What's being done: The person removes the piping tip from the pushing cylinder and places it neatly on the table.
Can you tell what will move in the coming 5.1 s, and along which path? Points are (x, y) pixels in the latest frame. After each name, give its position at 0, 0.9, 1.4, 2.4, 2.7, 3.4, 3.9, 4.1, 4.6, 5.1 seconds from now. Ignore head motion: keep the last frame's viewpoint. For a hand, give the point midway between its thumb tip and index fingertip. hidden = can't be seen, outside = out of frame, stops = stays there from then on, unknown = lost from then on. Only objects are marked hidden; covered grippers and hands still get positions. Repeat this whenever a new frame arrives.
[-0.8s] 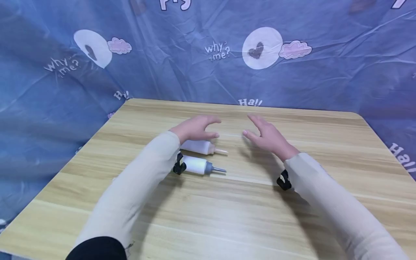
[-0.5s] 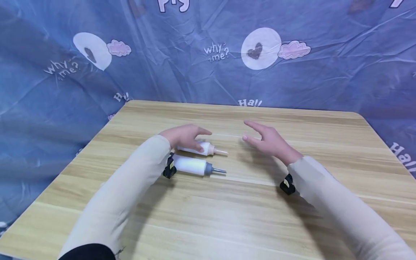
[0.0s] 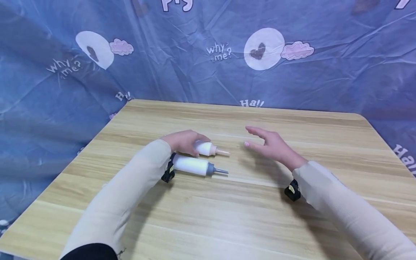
white and pink piping cylinder: (202, 148) (204, 146) (209, 143) (224, 144) (225, 145) (225, 148) (224, 150) (225, 150) (226, 149) (228, 146)
pink screw ring: (213, 150) (216, 147) (222, 144) (238, 144) (239, 144) (240, 148) (240, 150) (240, 150) (241, 150) (243, 147)
pink piping tip: (223, 152) (226, 149) (231, 145) (248, 145) (249, 146) (249, 150) (249, 152) (249, 152) (250, 152) (252, 148)
left hand: (207, 149) (210, 148) (215, 144) (231, 146) (232, 147) (232, 152) (232, 154) (233, 154) stops
right hand: (251, 135) (247, 141) (243, 141) (240, 146) (240, 148) (242, 152) (242, 155) (243, 155) (244, 156) (244, 150)

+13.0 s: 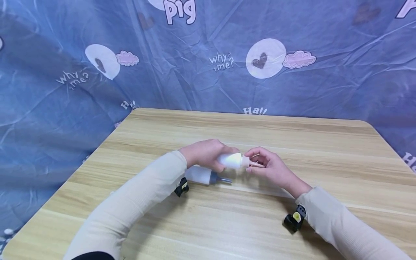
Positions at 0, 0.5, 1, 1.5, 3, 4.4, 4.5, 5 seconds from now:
white and pink piping cylinder: (229, 160) (223, 157) (210, 152) (203, 153) (202, 155) (190, 151) stops
pink screw ring: (246, 162) (247, 160) (246, 162) (246, 162) (246, 164) (248, 160) (248, 160) (251, 154)
left hand: (236, 162) (231, 159) (216, 154) (208, 154) (207, 157) (240, 151) (244, 151) (253, 153)
right hand: (251, 164) (251, 164) (251, 165) (252, 164) (251, 167) (254, 162) (254, 161) (257, 157)

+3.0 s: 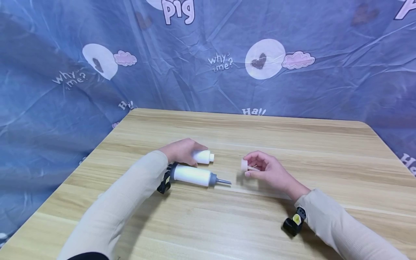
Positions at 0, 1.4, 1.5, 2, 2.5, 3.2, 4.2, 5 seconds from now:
white and pink piping cylinder: (201, 157) (190, 154) stops
pink screw ring: (244, 165) (247, 162) (247, 161) (250, 156) (250, 156) (245, 153) (246, 156) (248, 156)
pink piping tip: (253, 168) (256, 166) (256, 165) (258, 159) (256, 159) (255, 158) (254, 158) (242, 156)
left hand: (206, 158) (239, 153) (243, 153) (252, 155) (254, 156) (249, 153) (250, 155) (252, 155)
right hand: (249, 168) (253, 164) (253, 163) (255, 159) (256, 159) (267, 160) (262, 161) (257, 159)

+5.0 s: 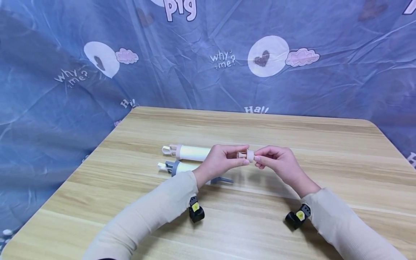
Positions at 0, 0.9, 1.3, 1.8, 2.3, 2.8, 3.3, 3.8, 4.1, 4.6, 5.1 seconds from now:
pink screw ring: (250, 155) (252, 156) (256, 154) (268, 151) (278, 158) (284, 162) stops
pink piping tip: (244, 155) (245, 156) (249, 154) (255, 150) (253, 156) (261, 162) (262, 163) (263, 165) (262, 164) (260, 158) (260, 158)
left hand: (254, 154) (255, 155) (260, 153) (262, 151) (260, 158) (268, 163) (269, 163) (266, 164) (266, 165) (268, 156) (240, 157)
right hand: (260, 158) (256, 159) (260, 157) (273, 153) (283, 158) (287, 164) (286, 166) (285, 165) (285, 165) (287, 158) (288, 157)

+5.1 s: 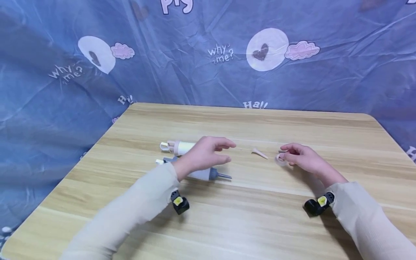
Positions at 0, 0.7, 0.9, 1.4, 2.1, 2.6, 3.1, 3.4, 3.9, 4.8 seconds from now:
white and grey piping cylinder: (199, 174) (199, 174) (201, 172) (201, 172) (206, 171) (215, 173) (223, 171) (225, 170) (227, 170) (228, 172)
left hand: (238, 153) (207, 170) (207, 172) (207, 173) (212, 174) (222, 175) (230, 173) (233, 172) (236, 171) (238, 175)
right hand: (286, 153) (288, 147) (288, 145) (281, 144) (267, 152) (253, 160) (243, 170) (242, 170) (244, 172) (245, 177)

